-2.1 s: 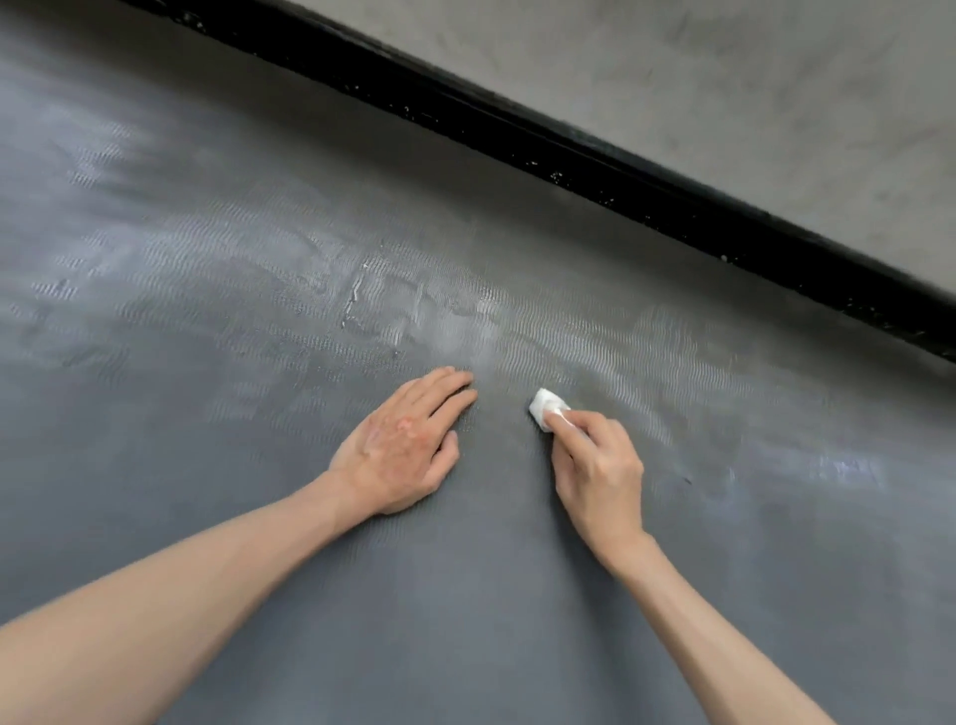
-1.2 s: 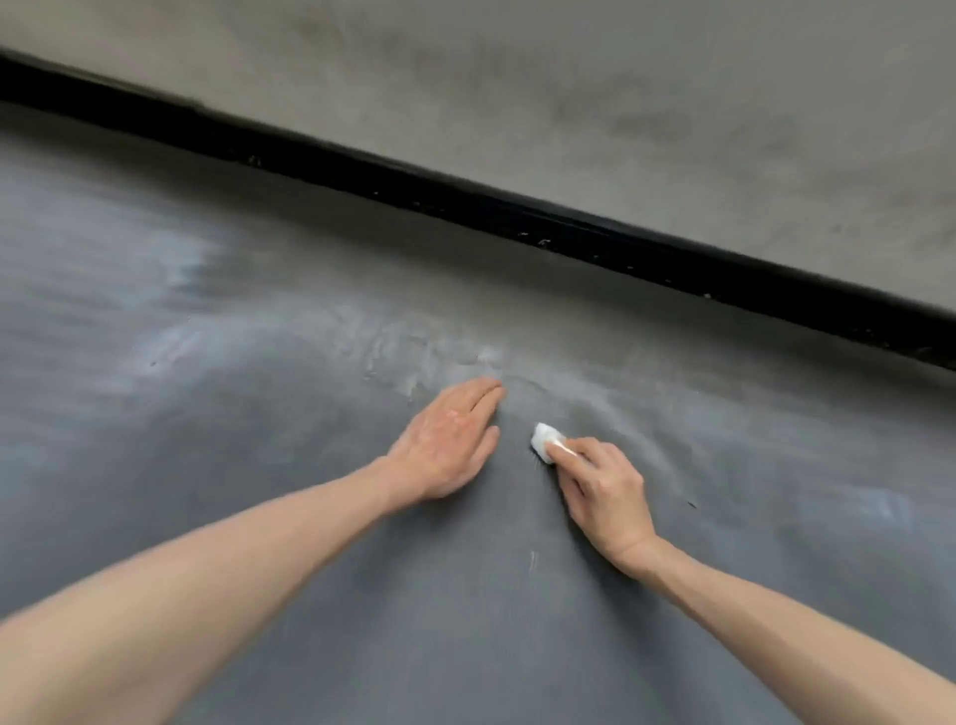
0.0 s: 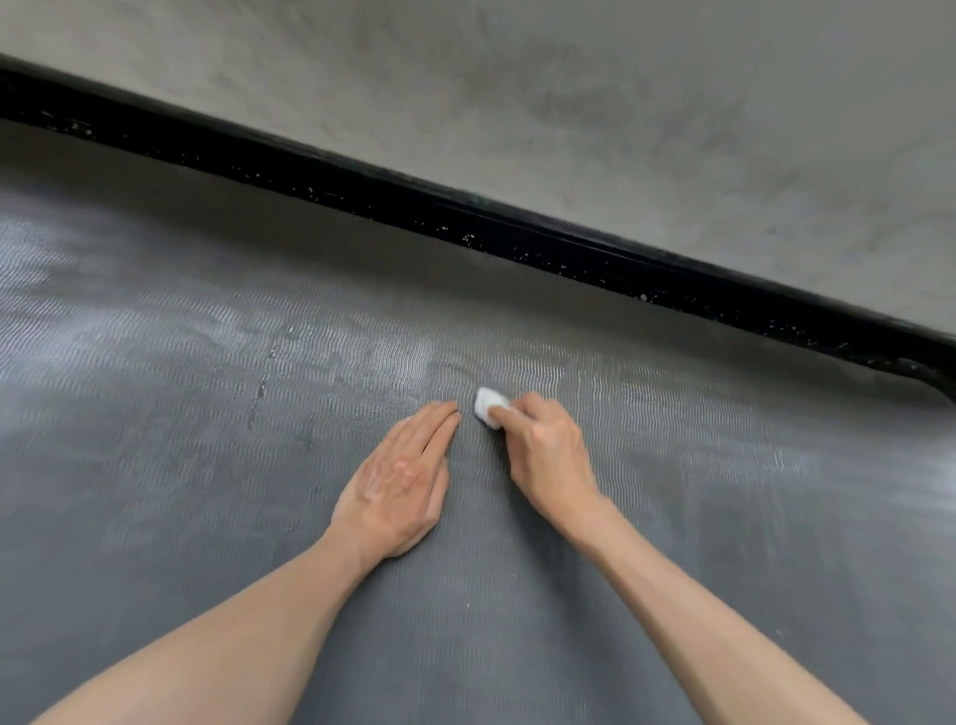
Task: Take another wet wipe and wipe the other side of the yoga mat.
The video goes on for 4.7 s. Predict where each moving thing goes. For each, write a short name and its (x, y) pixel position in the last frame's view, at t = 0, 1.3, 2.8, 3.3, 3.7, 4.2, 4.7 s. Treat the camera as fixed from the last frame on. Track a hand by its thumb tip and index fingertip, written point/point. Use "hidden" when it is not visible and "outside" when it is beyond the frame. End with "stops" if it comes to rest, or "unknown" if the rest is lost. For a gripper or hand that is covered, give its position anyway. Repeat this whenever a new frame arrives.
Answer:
folded white wet wipe: (491, 407) (511, 314) (529, 291) (514, 380) (499, 435) (491, 515) (496, 481)
right hand: (515, 432)/(501, 423) (540, 332)/(515, 318) (564, 315)/(533, 302) (549, 413)/(524, 398) (538, 470)/(507, 450) (528, 545)/(493, 527) (537, 512)/(505, 491)

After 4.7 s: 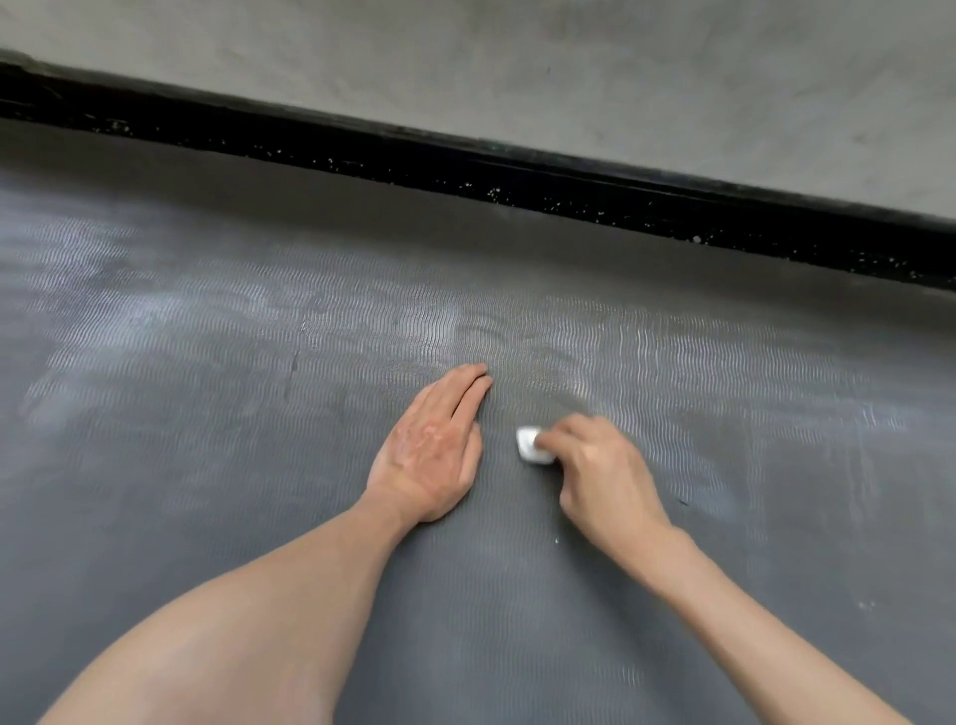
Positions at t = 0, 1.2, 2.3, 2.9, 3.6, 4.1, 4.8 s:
folded white wet wipe: (533, 444) (542, 509) (533, 671) (526, 659) outside outside (588, 724)
left hand: (474, 423)/(481, 377) (479, 426)/(484, 379) (493, 567)/(485, 503) stops
right hand: (578, 475)/(543, 454) (593, 549)/(555, 524) (580, 714)/(551, 705) (560, 689)/(540, 689) outside outside outside

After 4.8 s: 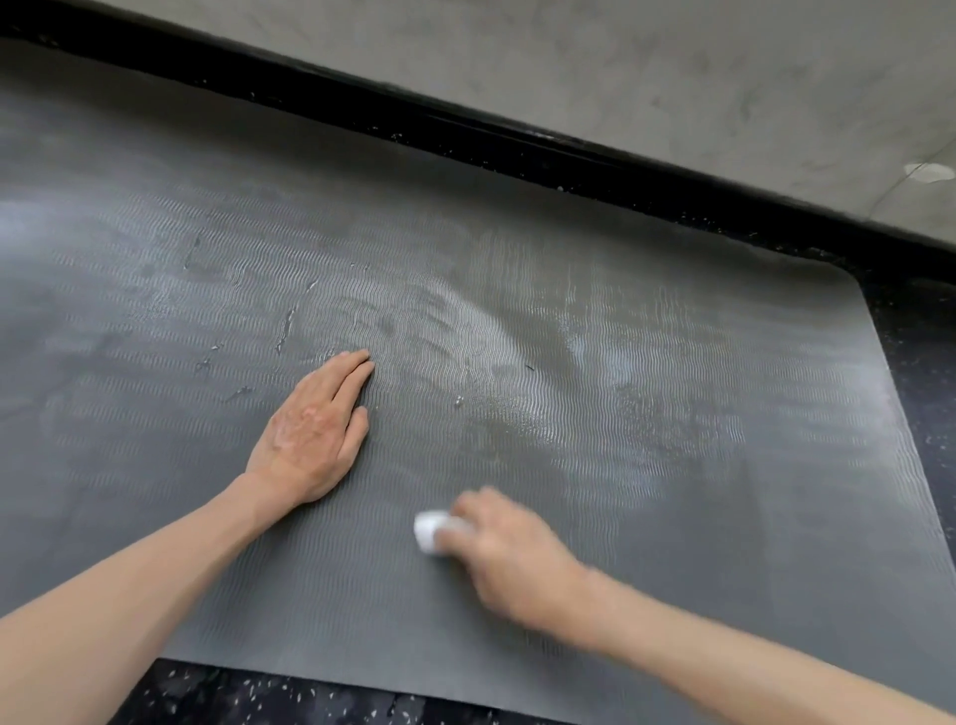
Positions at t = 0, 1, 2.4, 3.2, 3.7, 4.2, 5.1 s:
folded white wet wipe: (435, 531) (519, 383) (478, 380) (511, 255) (502, 217) (499, 212) (525, 248)
left hand: (364, 406)/(363, 364) (364, 405)/(364, 365) (472, 299)/(465, 277) (473, 265)/(476, 241) stops
right hand: (471, 562)/(447, 547) (555, 402)/(530, 398) (505, 389)/(486, 395) (532, 251)/(515, 262) (527, 228)/(506, 232) (528, 223)/(507, 222) (560, 253)/(535, 251)

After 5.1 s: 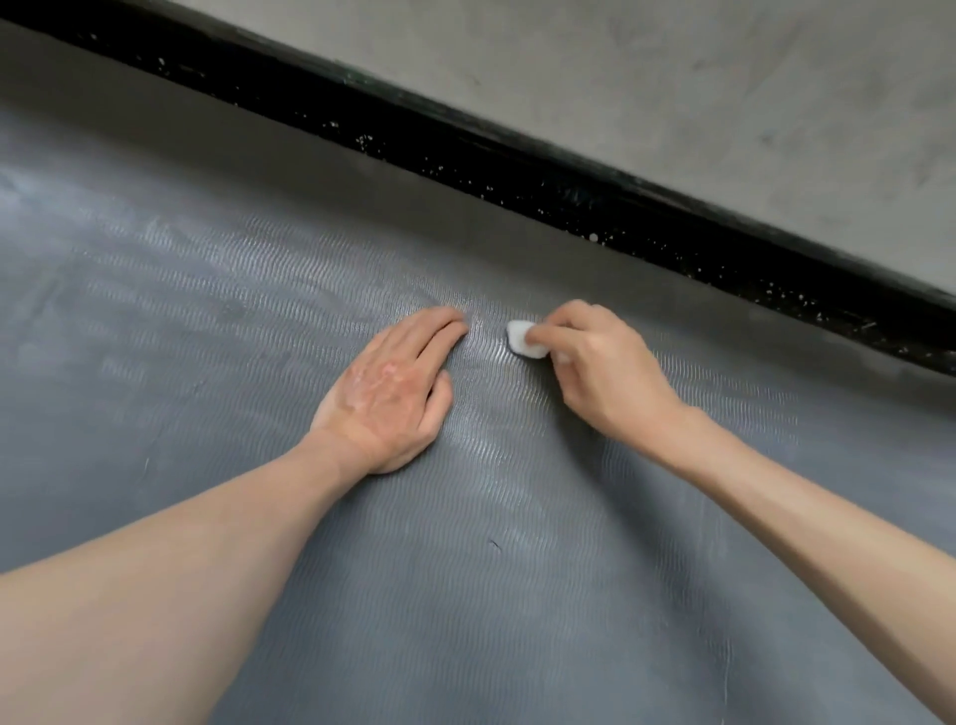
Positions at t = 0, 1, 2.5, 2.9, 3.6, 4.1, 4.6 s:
folded white wet wipe: (526, 338) (460, 511) outside outside outside outside outside
left hand: (446, 370)/(454, 323) (421, 503)/(432, 446) outside/(405, 654) outside/(401, 665) outside/(400, 700) outside/(394, 699) outside/(406, 690)
right hand: (575, 353)/(539, 344) (494, 542)/(467, 532) outside outside outside outside outside

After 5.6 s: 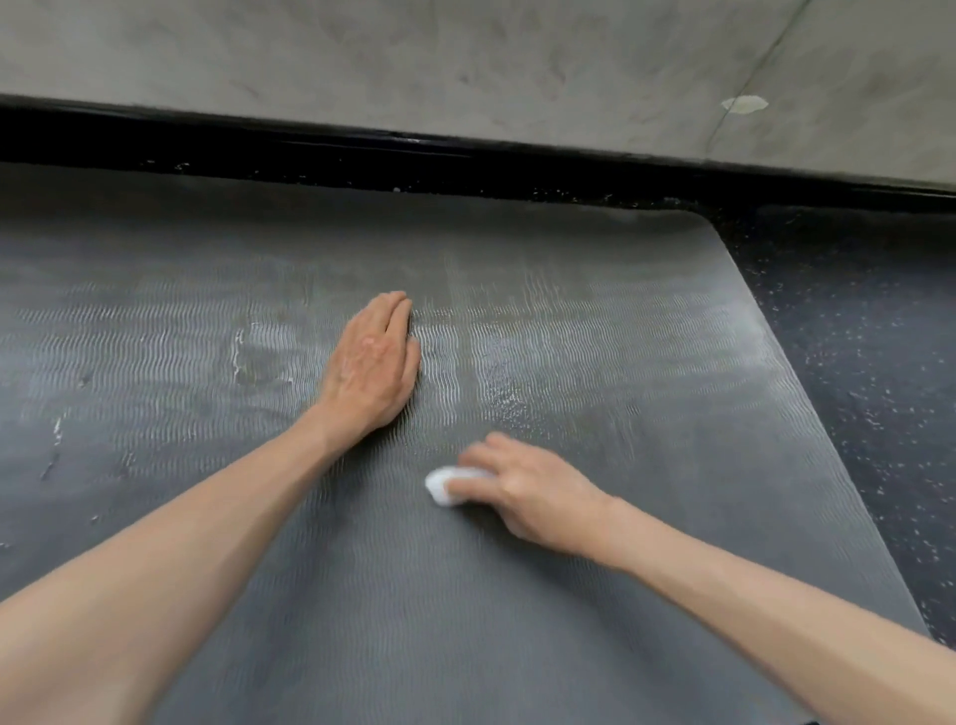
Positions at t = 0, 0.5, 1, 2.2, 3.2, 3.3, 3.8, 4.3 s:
folded white wet wipe: (448, 484) (446, 350) (422, 238) (444, 232) (460, 267) (468, 308) (473, 342) (473, 329)
right hand: (486, 483)/(451, 487) (482, 363)/(447, 353) (457, 248)/(430, 245) (484, 243)/(453, 240) (498, 274)/(475, 273) (502, 314)/(479, 316) (508, 341)/(485, 347) (506, 330)/(481, 330)

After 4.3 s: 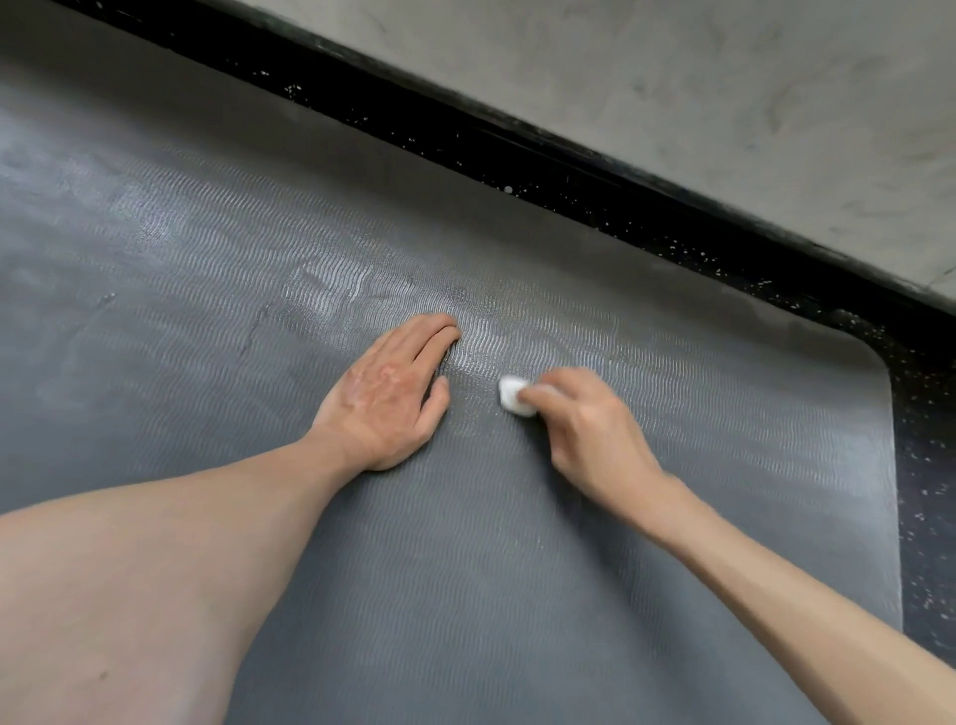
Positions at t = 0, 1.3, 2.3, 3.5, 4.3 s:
folded white wet wipe: (517, 395) (481, 485) (468, 538) (435, 668) outside
left hand: (446, 376)/(449, 331) (459, 387)/(449, 330) (458, 386)/(450, 331) (458, 388)/(454, 332) (398, 645)/(427, 560)
right hand: (554, 412)/(525, 400) (513, 499)/(481, 487) (508, 552)/(473, 541) (477, 685)/(434, 670) outside

